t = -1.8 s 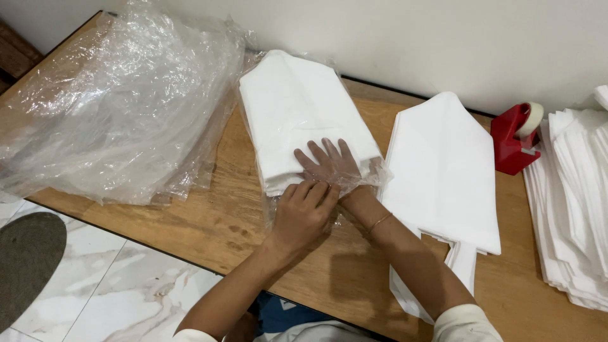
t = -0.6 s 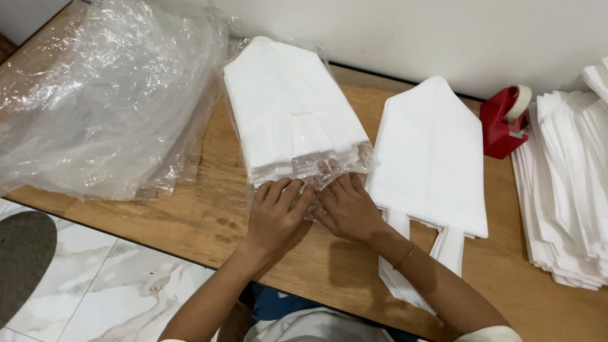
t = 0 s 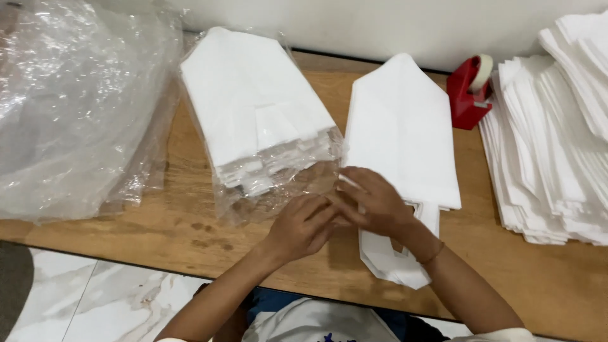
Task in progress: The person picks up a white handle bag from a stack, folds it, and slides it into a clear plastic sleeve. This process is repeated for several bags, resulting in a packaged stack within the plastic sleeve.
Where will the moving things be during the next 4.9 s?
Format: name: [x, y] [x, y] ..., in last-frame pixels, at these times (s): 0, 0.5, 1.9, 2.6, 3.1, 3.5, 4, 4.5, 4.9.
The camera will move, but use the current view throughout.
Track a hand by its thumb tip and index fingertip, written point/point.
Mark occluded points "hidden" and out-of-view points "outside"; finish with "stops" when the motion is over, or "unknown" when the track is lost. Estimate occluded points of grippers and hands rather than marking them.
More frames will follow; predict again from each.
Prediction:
white handle bag: [401, 141] [408, 137] [415, 131] [410, 133] [414, 132] [417, 133] [441, 125] [483, 104] [476, 124]
left hand: [336, 221]/[339, 207] [378, 188]/[370, 163] [356, 178]/[363, 166] [355, 172]/[358, 164] [360, 179]/[362, 166] [366, 182]/[366, 176] [396, 142]/[405, 141] [413, 153]/[411, 133] [432, 172]/[404, 155]
right hand: [334, 203]/[333, 180] [440, 173]/[456, 163] [465, 172]/[468, 153] [446, 178]/[467, 166] [454, 183]/[472, 160] [478, 178]/[485, 163] [482, 196]/[507, 150] [496, 161]/[503, 151] [429, 166]/[434, 165]

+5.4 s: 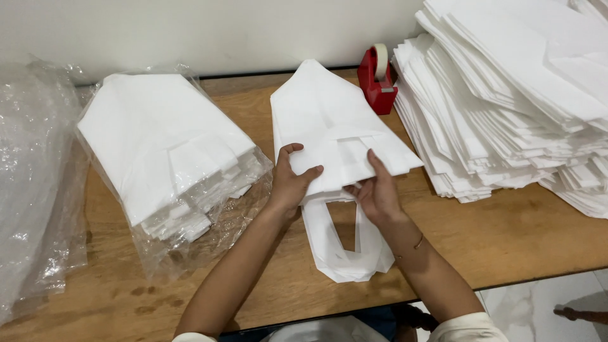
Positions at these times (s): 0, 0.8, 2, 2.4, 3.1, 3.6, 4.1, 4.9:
clear plastic sleeve of white bags: [169, 163] [169, 163] [169, 163] [169, 163] [160, 163] [150, 169] [149, 169] [138, 178]
white handle bag: [333, 133] [325, 138] [315, 128] [325, 130] [301, 144] [279, 233] [204, 220] [182, 207]
left hand: [322, 167]/[302, 147] [317, 172]/[306, 148] [339, 166]/[323, 147] [356, 191]/[338, 154] [179, 218]/[200, 198] [130, 168]/[157, 135] [150, 194]/[178, 158] [174, 216]/[192, 185]
right hand: [367, 148]/[359, 151] [368, 175]/[392, 136] [334, 200]/[336, 156] [356, 193]/[344, 158] [364, 211]/[349, 189] [381, 336]/[366, 315] [288, 326]/[267, 310] [222, 259]/[208, 235]

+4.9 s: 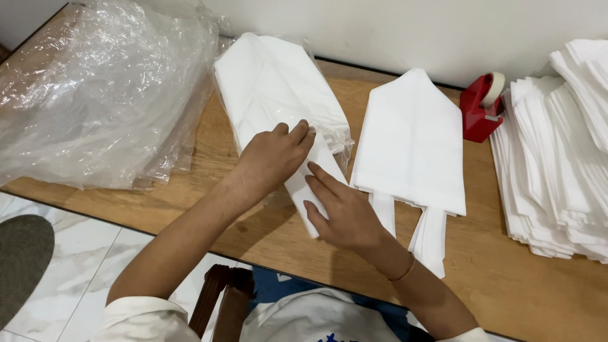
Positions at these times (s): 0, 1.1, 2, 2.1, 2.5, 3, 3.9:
white handle bag: [295, 147] [300, 151] [301, 144] [297, 138] [283, 113] [279, 105] [274, 90]
left hand: [283, 153]/[306, 134] [306, 143]/[291, 126] [332, 109]/[314, 97] [342, 129]/[316, 107] [303, 170]/[307, 144] [293, 158]/[297, 152] [298, 161]/[303, 156]
right hand: [309, 202]/[305, 178] [354, 184]/[347, 150] [353, 192]/[369, 159] [350, 187]/[367, 155] [342, 153]/[367, 139] [303, 185]/[298, 173] [279, 144]/[275, 122]

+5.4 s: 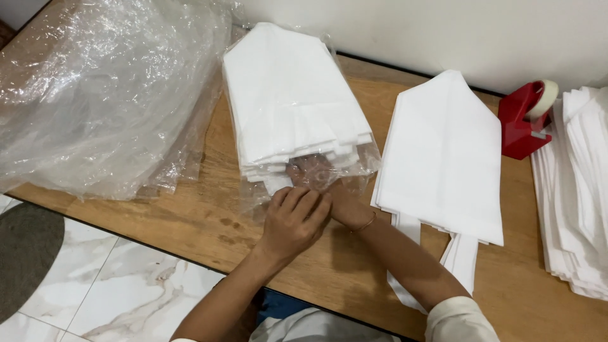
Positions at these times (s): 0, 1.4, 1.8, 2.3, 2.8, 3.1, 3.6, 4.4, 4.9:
clear plastic sleeve of white bags: [298, 114] [291, 117] [289, 120] [290, 112] [292, 119] [300, 123] [305, 126] [303, 121] [300, 123]
white handle bag: [296, 97] [287, 102] [284, 102] [286, 97] [286, 94] [296, 99] [303, 103] [301, 102] [298, 99]
left hand: [326, 206]/[333, 197] [317, 194]/[320, 187] [320, 197]/[319, 193] [314, 203]/[311, 186] [206, 107]/[219, 100] [238, 104]/[240, 99] [230, 43]/[235, 45] [218, 75]/[230, 74] [215, 121]/[228, 112]
right hand: [319, 204]/[332, 201] [291, 177]/[284, 146] [265, 176]/[266, 138] [307, 208]/[320, 203] [363, 93]/[345, 94] [361, 109]/[348, 110] [367, 47]/[357, 56] [365, 66]/[350, 69] [397, 118]/[376, 114]

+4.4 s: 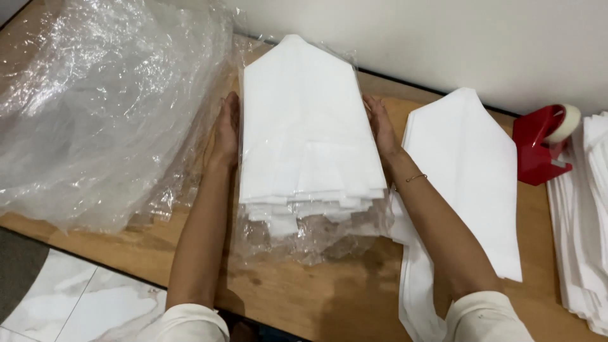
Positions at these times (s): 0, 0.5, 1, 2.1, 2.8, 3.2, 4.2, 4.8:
clear plastic sleeve of white bags: [310, 144] [308, 151] [309, 163] [322, 167] stops
white handle bag: [462, 182] [462, 182] [462, 182] [462, 182] [462, 189] [461, 188] [477, 192] [490, 191]
left hand: [220, 97]/[232, 92] [217, 154]/[229, 137] [316, 257]/[320, 246] [446, 240]/[440, 206] [441, 238]/[419, 205] [442, 243]/[421, 207] [451, 269]/[436, 213] [487, 262]/[470, 218]
right hand: [380, 92]/[361, 91] [415, 152]/[390, 141] [315, 257]/[323, 250] [510, 245]/[524, 234] [524, 248]/[542, 239] [519, 249]/[550, 237] outside/[594, 243] [578, 279]/outside

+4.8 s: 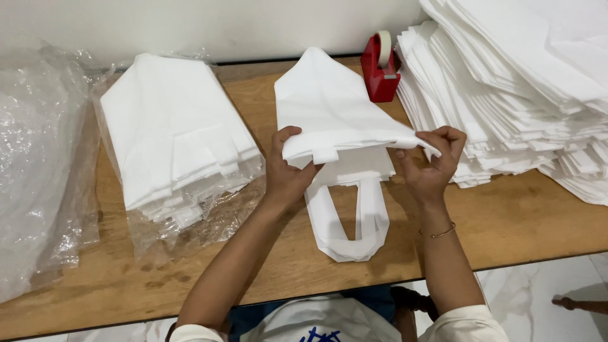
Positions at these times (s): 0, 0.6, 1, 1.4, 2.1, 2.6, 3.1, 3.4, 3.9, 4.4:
white handle bag: [334, 114] [361, 103] [330, 122] [320, 132] [322, 131] [320, 128] [313, 123] [313, 123] [318, 120] [315, 114]
left hand: [329, 162]/[303, 135] [340, 158]/[319, 129] [339, 177]/[306, 157] [315, 176]/[285, 149] [305, 166]/[272, 150] [332, 188]/[300, 145] [342, 201]/[328, 157] [341, 205]/[327, 157] [351, 217]/[341, 166] [319, 220]/[324, 200]
right hand: [396, 146]/[419, 133] [394, 145]/[400, 142] [354, 157]/[366, 146] [384, 137]/[390, 144] [369, 161]/[384, 137] [360, 166]/[369, 136] [327, 209]/[330, 159] [332, 191]/[332, 167] [345, 172]/[340, 153] [363, 166]/[355, 157]

